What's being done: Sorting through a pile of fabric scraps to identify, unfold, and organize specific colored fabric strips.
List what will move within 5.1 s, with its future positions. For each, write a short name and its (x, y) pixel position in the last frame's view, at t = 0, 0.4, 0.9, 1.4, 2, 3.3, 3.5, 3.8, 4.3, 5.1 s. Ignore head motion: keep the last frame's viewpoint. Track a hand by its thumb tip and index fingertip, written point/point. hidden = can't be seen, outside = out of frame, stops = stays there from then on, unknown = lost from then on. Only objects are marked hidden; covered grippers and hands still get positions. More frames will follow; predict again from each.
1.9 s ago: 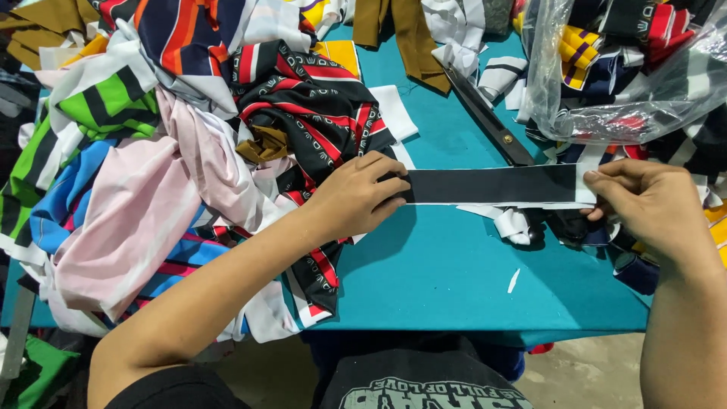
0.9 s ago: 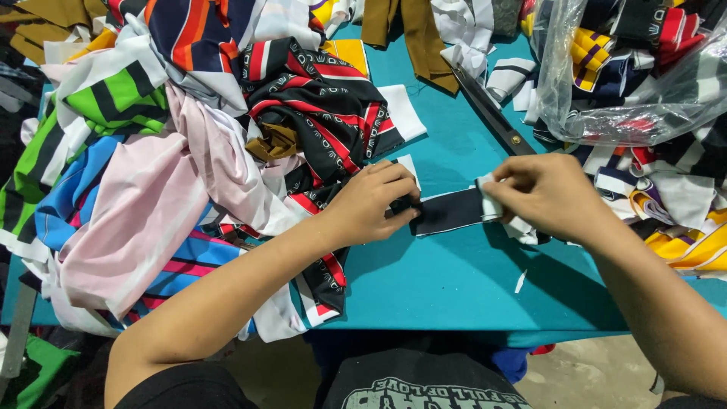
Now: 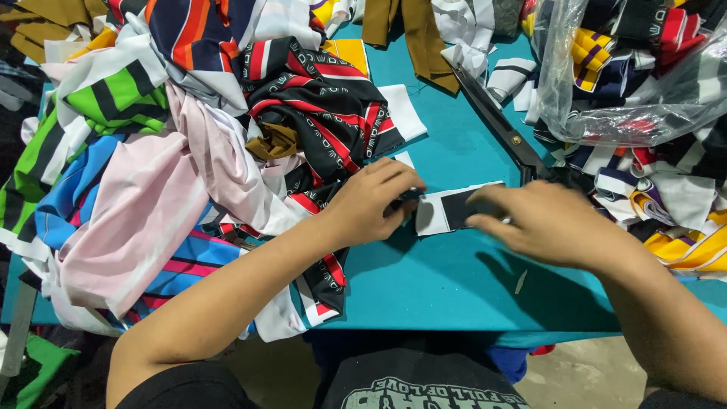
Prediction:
black fabric strip with white edges: (458, 210) (467, 207) (460, 209) (466, 207) (464, 208) (448, 210) (432, 216) (436, 220) (444, 216) (430, 207)
left hand: (411, 207)/(422, 190) (420, 230)/(424, 219) (426, 235)/(425, 218) (423, 231)/(429, 213) (424, 231)/(427, 215) (420, 230)/(417, 226) (414, 227)/(414, 225) (413, 218)/(412, 214) (417, 223)/(420, 223) (427, 213)/(431, 196)
right hand: (470, 219)/(469, 198) (536, 203)/(533, 180) (487, 222)/(470, 185) (493, 195)/(501, 175) (488, 200)/(494, 190) (463, 195)/(457, 173) (434, 212)/(425, 193) (445, 225)/(438, 206) (467, 204)/(471, 191) (440, 207)/(436, 191)

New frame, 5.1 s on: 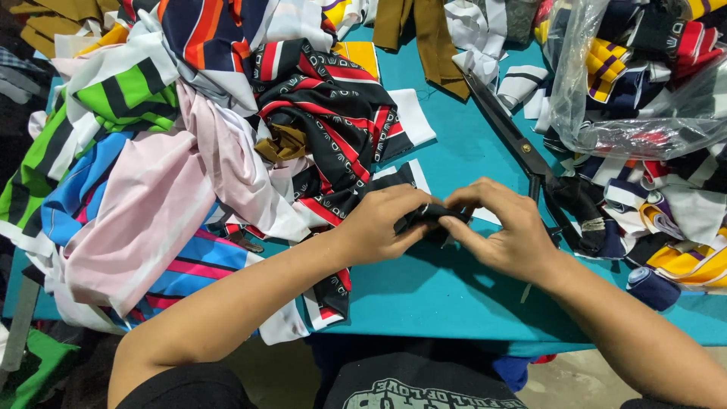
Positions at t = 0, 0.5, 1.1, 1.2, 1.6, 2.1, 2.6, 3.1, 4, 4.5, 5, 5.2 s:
black fabric strip with white edges: (437, 216) (444, 203) (456, 208) (454, 210) (448, 207) (444, 206) (438, 205) (435, 214) (434, 220) (434, 219) (434, 211) (433, 207)
left hand: (434, 222)/(439, 205) (436, 215)/(434, 200) (437, 213)/(437, 189) (440, 218)/(439, 192) (430, 210)/(432, 203) (438, 217)/(435, 186) (427, 214)/(430, 207) (422, 210)/(425, 207) (423, 209)/(428, 205) (426, 215)/(424, 207) (424, 210)/(429, 198) (422, 211)/(428, 200)
right hand: (447, 216)/(444, 200) (448, 208)/(443, 199) (461, 217)/(462, 210) (454, 222)/(449, 212) (452, 213)/(443, 207) (454, 208)/(444, 206) (446, 214)/(430, 211) (438, 216)/(422, 195) (447, 215)/(434, 201) (446, 213)/(429, 203) (443, 216)/(436, 199) (450, 212)/(436, 197)

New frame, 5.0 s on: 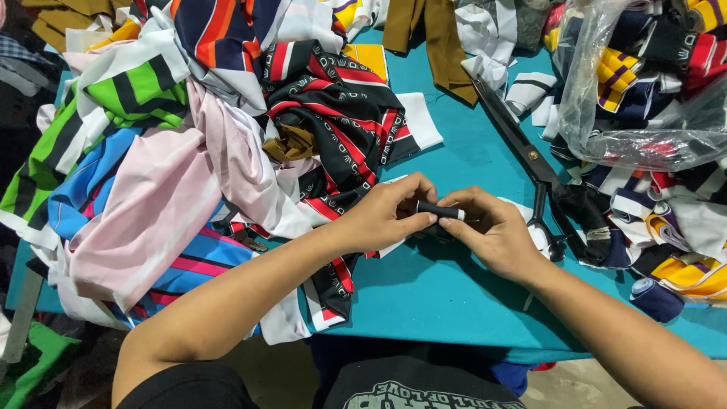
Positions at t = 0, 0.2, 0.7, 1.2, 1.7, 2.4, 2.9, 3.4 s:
black fabric strip with white edges: (438, 215) (438, 211) (439, 213) (496, 198) (720, 58) hidden hidden hidden
clear plastic bag of fabric rolls: (649, 89) (649, 89) (649, 89) (649, 89) (649, 89) (655, 78) (664, 85) (670, 82)
left hand: (429, 214)/(435, 202) (427, 215)/(434, 204) (431, 219)/(432, 204) (486, 199)/(486, 184) (596, 111)/(567, 111) (595, 103)/(608, 118) (596, 172)/(606, 128) (575, 185)/(576, 183)
right hand: (448, 220)/(441, 202) (455, 216)/(442, 201) (450, 223)/(442, 203) (494, 207)/(493, 183) (696, 64)/outside (630, 76)/(659, 31) (635, 98)/(653, 31) (630, 222)/(617, 191)

